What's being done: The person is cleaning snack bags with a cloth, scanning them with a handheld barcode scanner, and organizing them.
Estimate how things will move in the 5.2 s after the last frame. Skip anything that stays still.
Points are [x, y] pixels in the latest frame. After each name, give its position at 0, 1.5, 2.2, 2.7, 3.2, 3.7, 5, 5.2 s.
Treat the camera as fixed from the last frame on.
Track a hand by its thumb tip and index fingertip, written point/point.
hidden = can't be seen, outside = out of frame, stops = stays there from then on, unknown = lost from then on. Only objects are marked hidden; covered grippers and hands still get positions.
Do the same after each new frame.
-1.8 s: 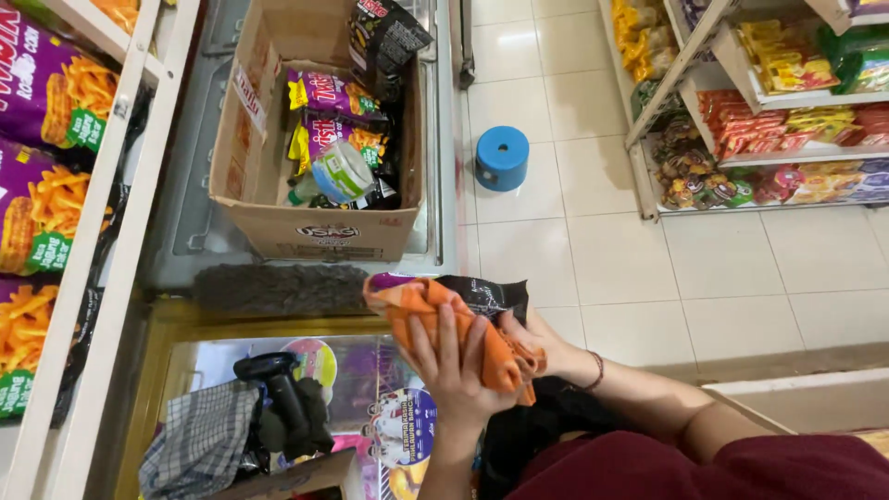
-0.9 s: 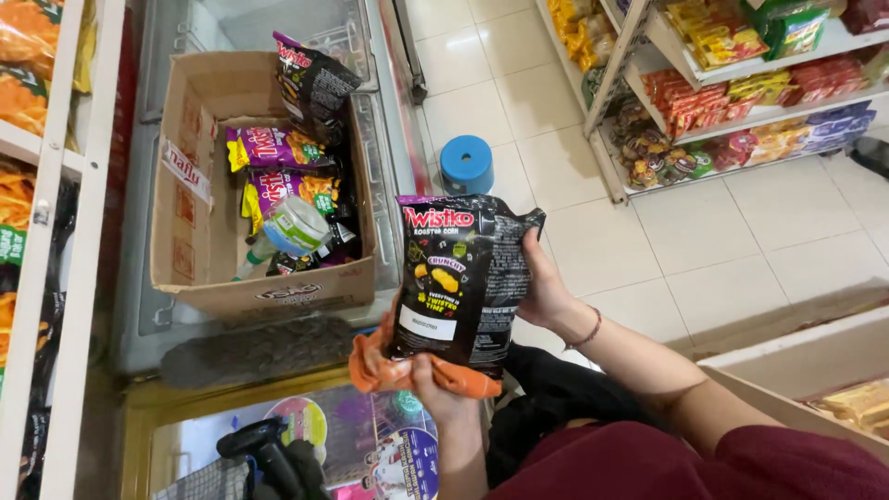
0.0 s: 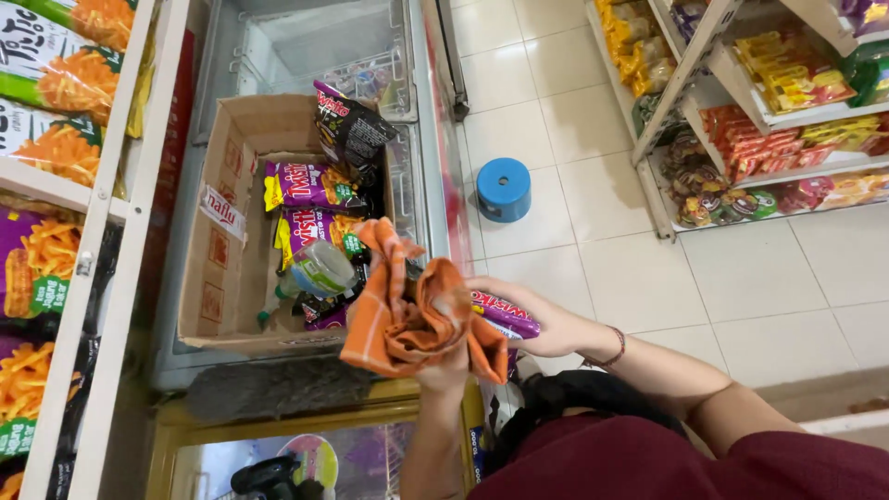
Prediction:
purple Twistko snack bag: [489, 314] [416, 258] [277, 413] [237, 440] [296, 311] [332, 296] outside outside
orange checked cloth: [417, 308] [390, 470] [381, 439] stops
black handheld barcode scanner: [265, 477] [265, 477] [265, 477] outside [318, 480] outside hidden hidden
left hand: [459, 328]/[413, 289] [420, 444]/outside outside outside [356, 486]/[325, 476] outside outside outside
right hand: [491, 342]/[463, 279] [470, 207]/[431, 202] [316, 433]/[290, 399] [290, 421]/[242, 365] [305, 334]/[298, 275] [329, 292]/[325, 264] outside outside

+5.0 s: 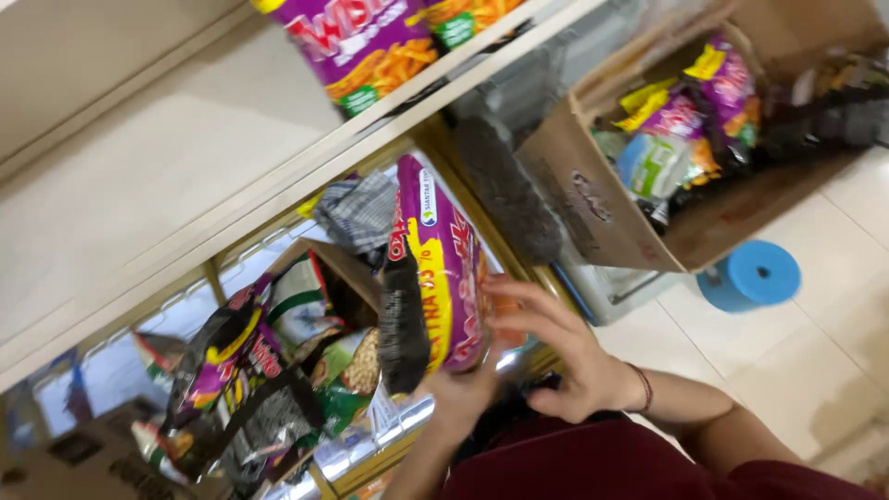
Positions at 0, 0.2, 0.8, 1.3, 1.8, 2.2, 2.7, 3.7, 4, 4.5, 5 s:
purple Twistko snack bag: [433, 275] [361, 256] [169, 33] outside outside outside hidden hidden hidden hidden hidden
purple Twistko snack bag: [829, 106] [829, 106] [829, 106] [829, 106] [829, 106] [829, 106] [829, 106] [816, 106] [672, 147] [562, 206] [563, 242]
olive green cloth: [405, 234] [405, 234] [405, 234] [405, 234] [405, 234] [405, 234] [405, 234] [405, 234] [405, 234] [405, 234] [403, 209]
left hand: [505, 357]/[448, 313] [391, 340]/[353, 297] [157, 53]/[140, 38] outside outside [210, 3]/outside [606, 146]/[603, 101] [787, 63]/[791, 20] [613, 82]/[623, 97] [450, 101]/[468, 120] [414, 215]/[386, 206]
right hand: [514, 397]/[491, 317] [418, 302]/[397, 186] [144, 8]/[160, 9] outside outside [207, 82]/outside [854, 98]/outside [871, 96]/outside [656, 201]/[742, 124] [560, 251]/[576, 193] [560, 271]/[563, 235]

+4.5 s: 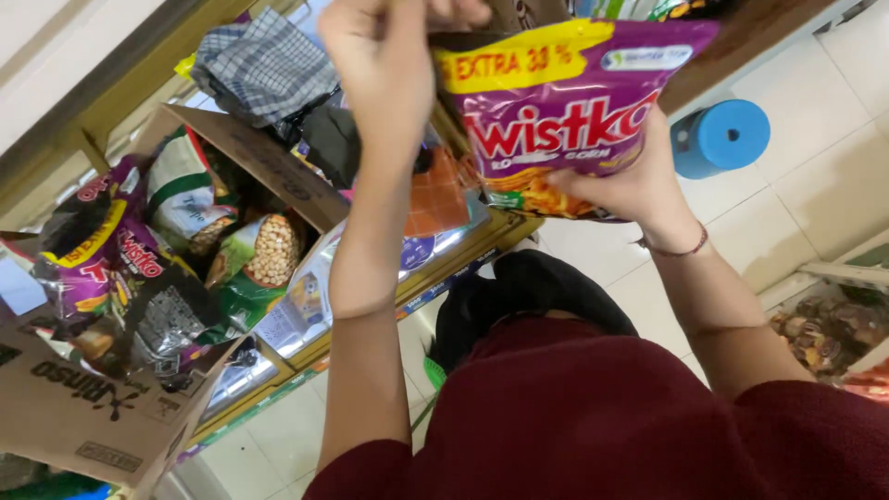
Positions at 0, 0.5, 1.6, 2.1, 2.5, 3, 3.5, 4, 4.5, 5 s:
purple Twistko snack bag: [563, 122] [554, 155] [565, 172] [541, 262] [489, 221] [477, 208] [451, 199] [473, 188] [501, 199] [496, 238]
olive green cloth: [333, 139] [363, 114] [457, 223] [471, 217] [368, 184] [352, 244] [455, 286] [341, 252] [419, 309] [333, 269]
left hand: outside [378, 120]/[343, 110] [441, 245]/[456, 207] [498, 274]/[494, 204] [409, 213]/[391, 149] [419, 242]/[370, 176] [459, 297]/[487, 273] [421, 285]/[389, 234] [431, 296]/[455, 289] [443, 240]/[447, 180]
right hand: [557, 184]/[582, 104] [554, 199]/[560, 153] [560, 195]/[588, 150] [527, 309]/[528, 187] [577, 206]/[519, 161] [536, 203]/[496, 191] [544, 169]/[486, 124] [600, 137]/[523, 118] [563, 190]/[531, 158] [491, 236]/[479, 174]

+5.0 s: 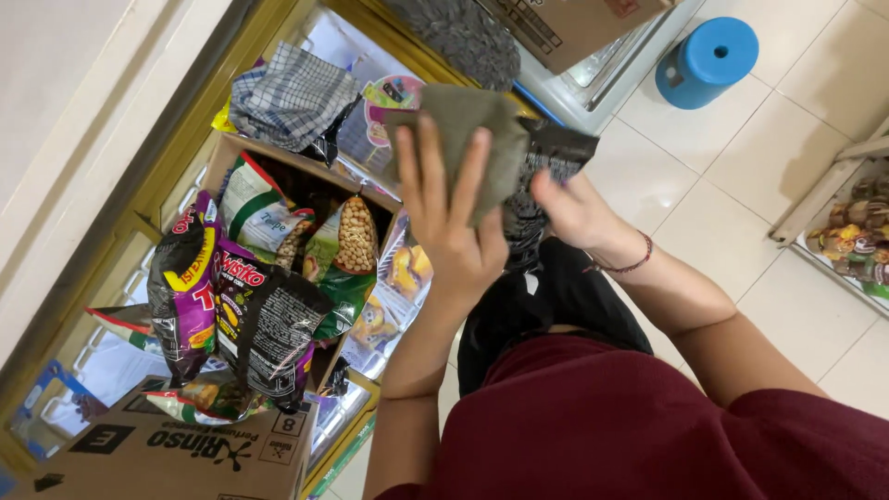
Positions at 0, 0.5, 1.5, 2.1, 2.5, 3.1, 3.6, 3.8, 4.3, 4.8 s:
purple Twistko snack bag: [535, 187] [509, 132] [607, 116] [672, 57] [651, 50] [542, 126] [533, 77] [546, 69] [596, 35] [594, 31]
orange checked cloth: [466, 115] [466, 115] [466, 115] [466, 115] [497, 69] [480, 24] outside outside outside [605, 76]
olive green cloth: hidden [542, 212] [500, 188] [385, 66] [395, 80] stops
left hand: [492, 197]/[482, 138] [538, 245]/[555, 207] [487, 234]/[487, 195] [442, 137]/[426, 118] [470, 175]/[465, 147] [446, 155]/[436, 137] [539, 136]/[522, 90] [583, 99]/[535, 28] [521, 151]/[449, 98] [571, 195]/[609, 172]
right hand: [532, 183]/[500, 138] [596, 90]/[527, 88] [714, 20]/[634, 17] outside outside [577, 85]/[547, 95] [586, 94]/[559, 85] [584, 88]/[557, 62] outside [675, 3]/outside

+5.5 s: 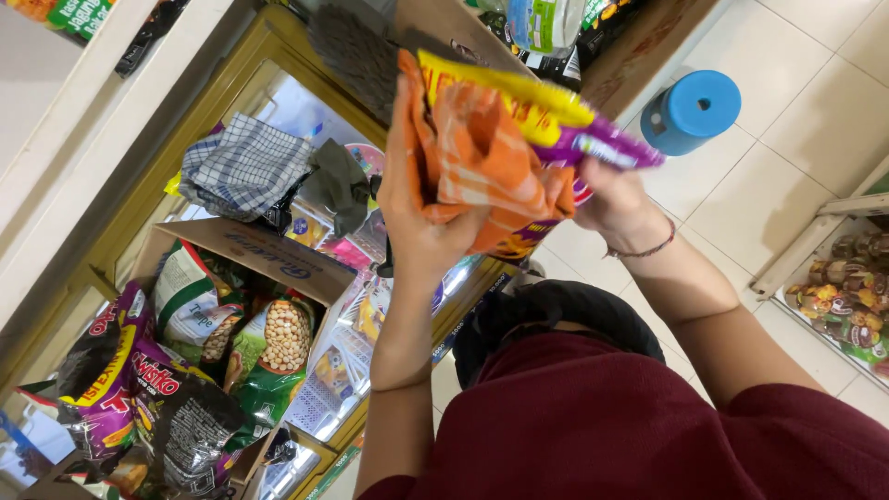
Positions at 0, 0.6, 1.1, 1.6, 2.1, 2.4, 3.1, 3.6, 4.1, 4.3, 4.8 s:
purple Twistko snack bag: [542, 146] [594, 107] [516, 153] [479, 123] [561, 70] [571, 60] [579, 63] [632, 25] [569, 77] [549, 81] [361, 197]
orange checked cloth: [479, 164] [472, 226] [475, 234] [479, 241] [482, 249] stops
black handheld barcode scanner: [383, 222] [383, 222] [383, 222] [383, 222] [407, 203] [413, 214] [449, 242] [460, 213] [500, 220] [484, 240] [435, 267]
left hand: [491, 184]/[409, 102] [497, 242]/[453, 219] [507, 238]/[488, 206] [393, 261]/[393, 189] [424, 224]/[381, 203] [432, 241]/[412, 231] [469, 285]/[441, 254] [470, 237]/[433, 206] [493, 250]/[483, 217] [477, 272]/[462, 242] [435, 319]/[356, 312]
right hand: [584, 173]/[549, 138] [691, 53]/[631, 39] [677, 47]/[604, 13] [508, 184]/[498, 132] [584, 78]/[564, 56] [597, 62]/[592, 39] [600, 55]/[613, 23] [608, 88]/[652, 41] [555, 136]/[604, 84] [537, 146]/[579, 93] [393, 265]/[388, 208]

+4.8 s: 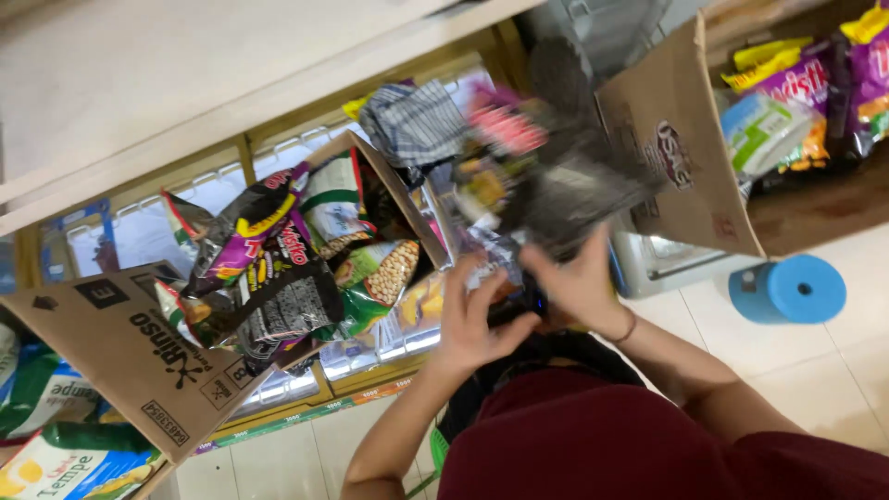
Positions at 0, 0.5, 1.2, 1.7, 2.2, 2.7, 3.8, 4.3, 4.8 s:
purple Twistko snack bag: [545, 181] [286, 1] outside hidden hidden hidden hidden hidden hidden
purple Twistko snack bag: [250, 229] [250, 229] [250, 229] [250, 229] [250, 229] [159, 157] [655, 210] [653, 234] [747, 279]
olive green cloth: [468, 165] [468, 165] [468, 165] [468, 165] [468, 165] [468, 165] [465, 140] [479, 159] [613, 277]
left hand: [534, 310]/[493, 262] [241, 7]/outside outside unknown
right hand: [531, 247]/[558, 202] outside outside unknown

